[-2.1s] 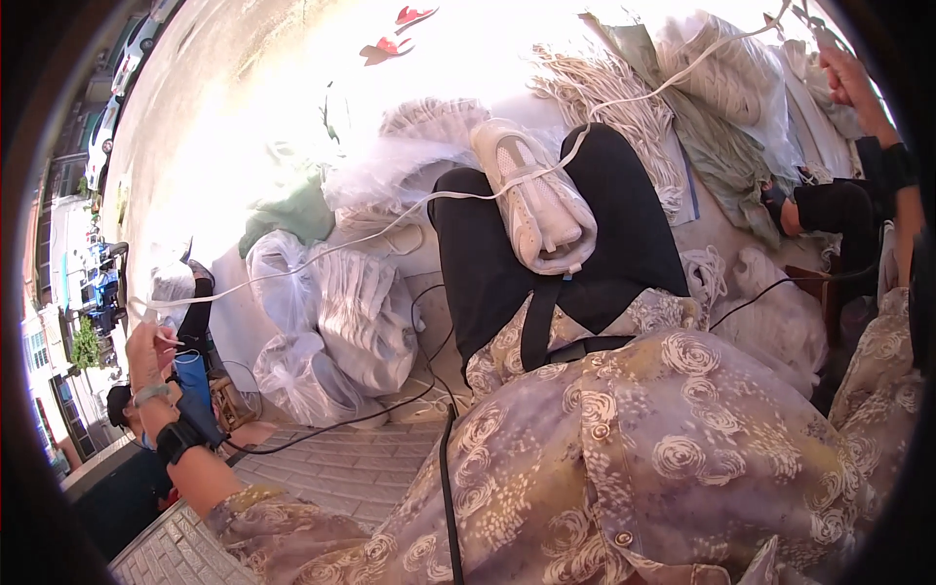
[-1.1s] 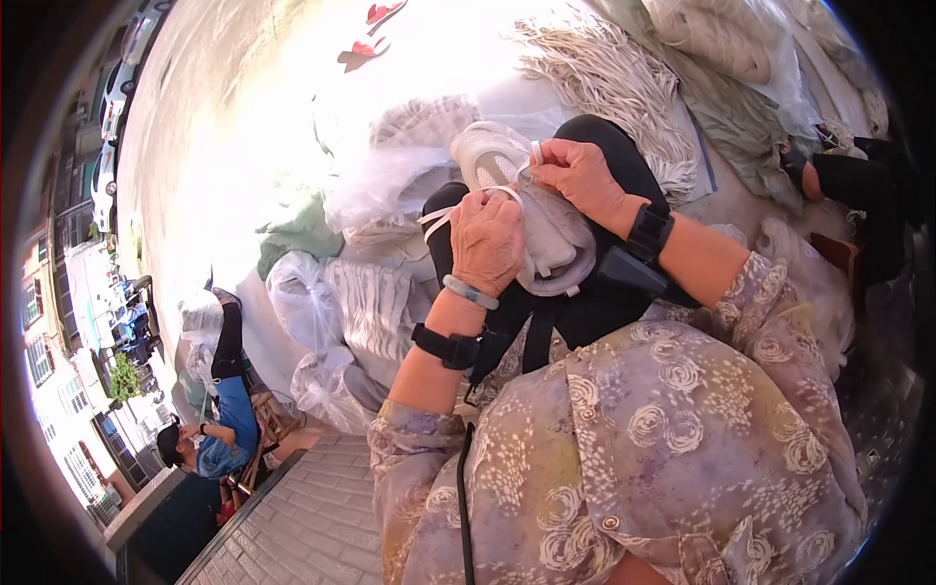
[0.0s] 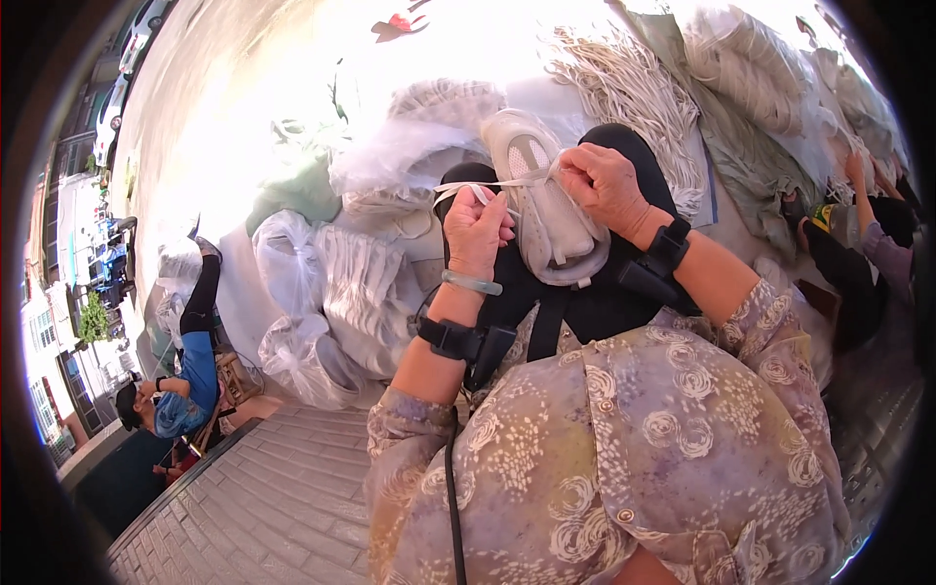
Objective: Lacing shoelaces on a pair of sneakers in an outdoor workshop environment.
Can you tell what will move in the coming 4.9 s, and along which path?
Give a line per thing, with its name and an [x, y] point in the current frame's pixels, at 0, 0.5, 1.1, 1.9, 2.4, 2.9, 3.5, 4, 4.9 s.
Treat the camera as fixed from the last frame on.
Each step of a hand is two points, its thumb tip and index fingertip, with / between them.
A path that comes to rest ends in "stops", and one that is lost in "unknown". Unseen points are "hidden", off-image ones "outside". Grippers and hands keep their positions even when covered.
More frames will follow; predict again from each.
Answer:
flat white shoelace: [526, 180] [522, 180] [519, 182] [513, 174] [512, 175] [508, 173] [511, 180] [507, 171] [511, 173]
left hand: [501, 192]/[497, 200] [502, 175]/[497, 176] [499, 181]/[496, 179] [513, 177]/[501, 175] [540, 213]/[510, 185] [522, 204]/[510, 204] [514, 211]/[516, 190] [509, 184]/[513, 178] [528, 192]/[518, 183]
right hand: [563, 178]/[565, 168] [550, 215]/[542, 203] [545, 229]/[540, 202] [541, 206]/[533, 184] [544, 186]/[531, 179] [530, 193]/[523, 179] [540, 202]/[526, 178] [531, 177]/[525, 168] [552, 180]/[561, 188]

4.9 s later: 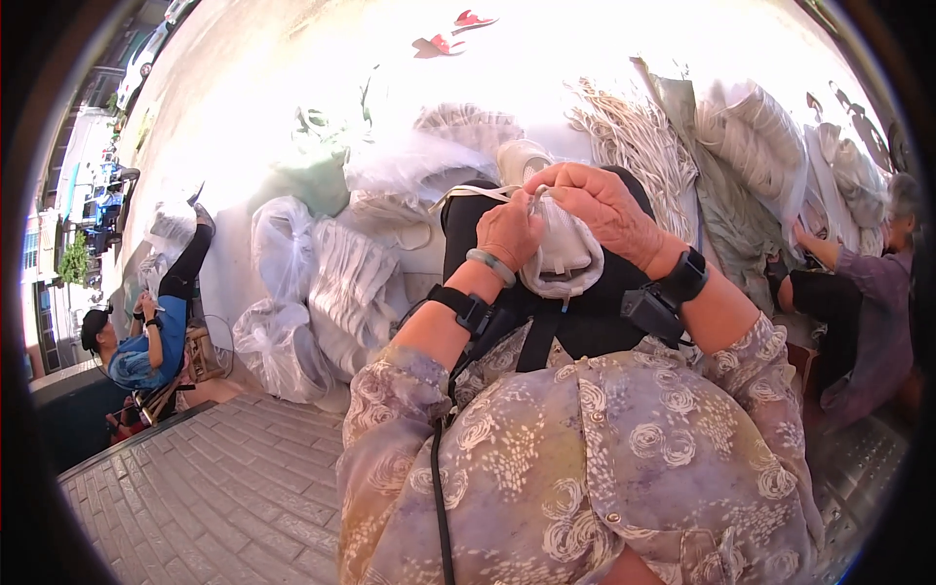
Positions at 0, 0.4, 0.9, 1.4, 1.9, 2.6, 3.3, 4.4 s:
flat white shoelace: [524, 192] [544, 205] [541, 204] [537, 206] [539, 203] [599, 248] [566, 217] [574, 232]
left hand: [533, 215]/[525, 207] [529, 219]/[521, 207] [491, 196]/[484, 179] [488, 183]/[489, 184] [509, 197]/[504, 200] [572, 199]/[570, 195] [553, 202]/[531, 176] [564, 200]/[531, 168]
right hand: [564, 198]/[570, 208] [688, 307]/[692, 318] [695, 313]/[710, 309] [608, 246]/[615, 242] [624, 289]/[632, 285] [661, 241]/[660, 239] [569, 221]/[575, 183] [579, 211]/[579, 200]

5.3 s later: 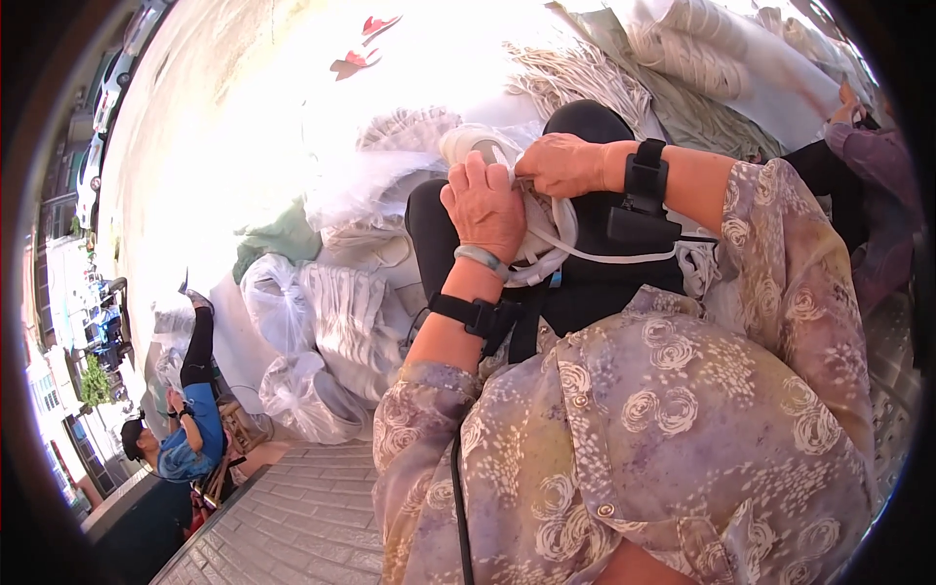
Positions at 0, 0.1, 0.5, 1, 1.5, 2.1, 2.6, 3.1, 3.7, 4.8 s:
white sneaker: [515, 208] [516, 209] [508, 197] [496, 199] stops
flat white shoelace: [534, 219] [535, 221] [537, 212] [507, 168] [498, 178] [491, 178] [507, 183] [521, 186] [513, 186] [508, 184]
left hand: [512, 186]/[498, 170] [515, 189]/[511, 183] [508, 174]/[506, 168] [503, 180]/[502, 179] [237, 399]/[244, 407] [211, 298]/[225, 309] [480, 177]/[485, 190] [524, 191]/[519, 186] [517, 196]/[504, 187] [535, 187]/[519, 146]
right hand: [540, 185]/[535, 181] [541, 182]/[534, 180] [527, 166]/[523, 165] [510, 180]/[513, 172] [554, 180]/[547, 182] [549, 163]/[540, 167] [533, 180]/[531, 177] [534, 186]/[531, 184] [529, 194]/[524, 187] [525, 167]/[527, 168]

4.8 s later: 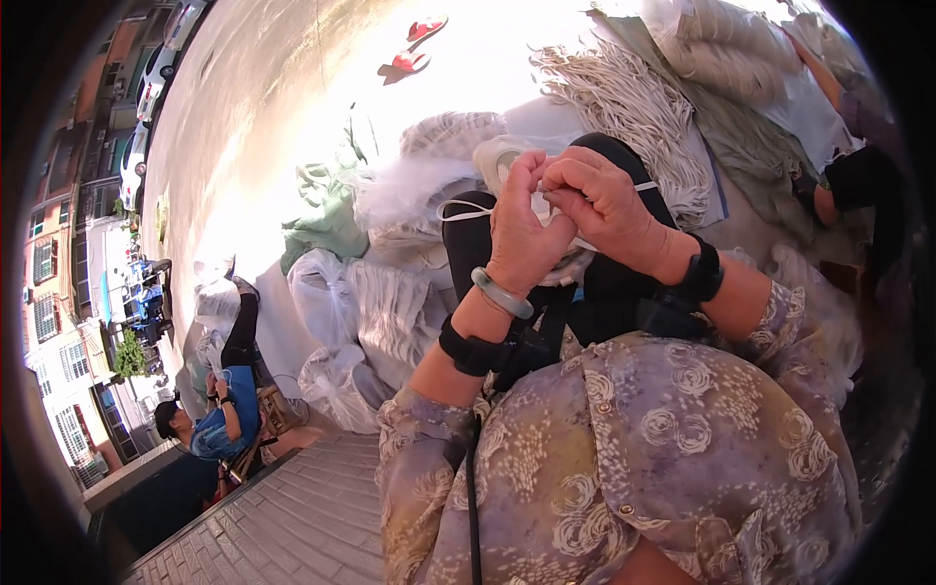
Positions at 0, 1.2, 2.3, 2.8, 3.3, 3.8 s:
flat white shoelace: [541, 202] [665, 248] [535, 221] [542, 236] [529, 207] [528, 209]
left hand: [567, 204]/[553, 165] [637, 273]/[620, 280] [643, 303]/[603, 303] [677, 340]/[655, 337] [420, 312]/[425, 330] [476, 259]/[475, 243]

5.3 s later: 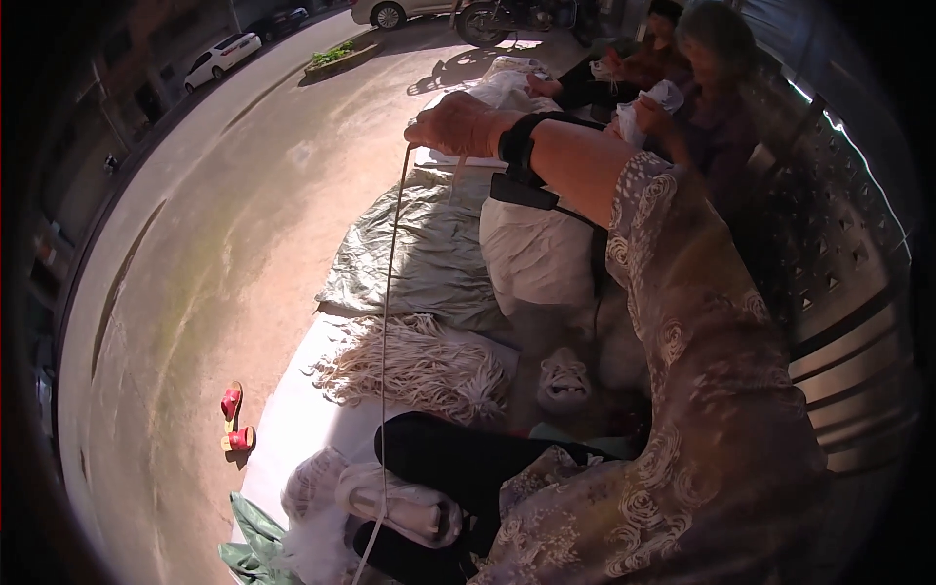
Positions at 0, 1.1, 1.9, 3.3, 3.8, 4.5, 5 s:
flat white shoelace: [383, 475] [383, 501] [383, 501] [386, 495] [379, 508] [364, 508] [383, 513]
left hand: outside [424, 564]/[438, 576] [393, 518]/[390, 518] [383, 518]/[390, 522] [377, 526]/[376, 534] [399, 521]/[394, 527] [399, 525]/[395, 531]
right hand: [420, 144]/[421, 139] [435, 473]/[440, 476] [389, 477]/[393, 478] [401, 479]/[399, 472] [396, 493]/[393, 488] [386, 524]/[381, 518] [393, 505]/[387, 502]

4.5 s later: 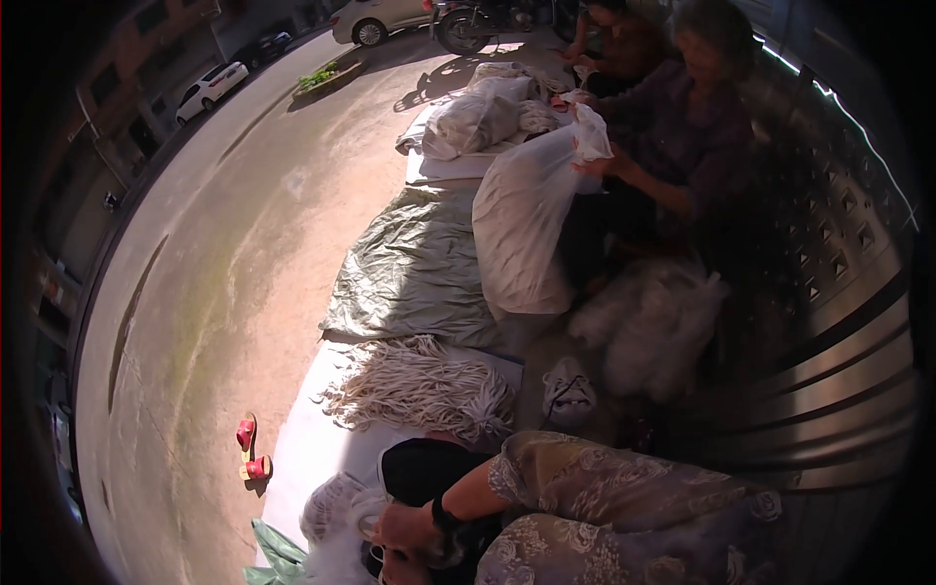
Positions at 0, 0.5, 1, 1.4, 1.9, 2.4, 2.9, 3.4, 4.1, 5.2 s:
flat white shoelace: [371, 532] [390, 537] [390, 539] [393, 537] [393, 537] [411, 510] [399, 527] [392, 535] [398, 531] [400, 513]
left hand: [406, 543]/[402, 548] [407, 546]/[403, 552] [408, 547]/[404, 547] [410, 547]/[406, 546] [403, 545]/[393, 537] [406, 545]/[394, 541] [383, 544]/[380, 543] [369, 552]/[373, 540] [397, 542]/[392, 536] [402, 517]/[395, 517]
right hand: [393, 547]/[388, 542] [398, 529]/[392, 526] [404, 540]/[403, 533] [411, 538]/[409, 531] [414, 535]/[415, 532] [566, 311]/[573, 305] [440, 473]/[434, 470] [433, 509]/[426, 506] [458, 491]/[443, 480] [411, 513]/[405, 511]

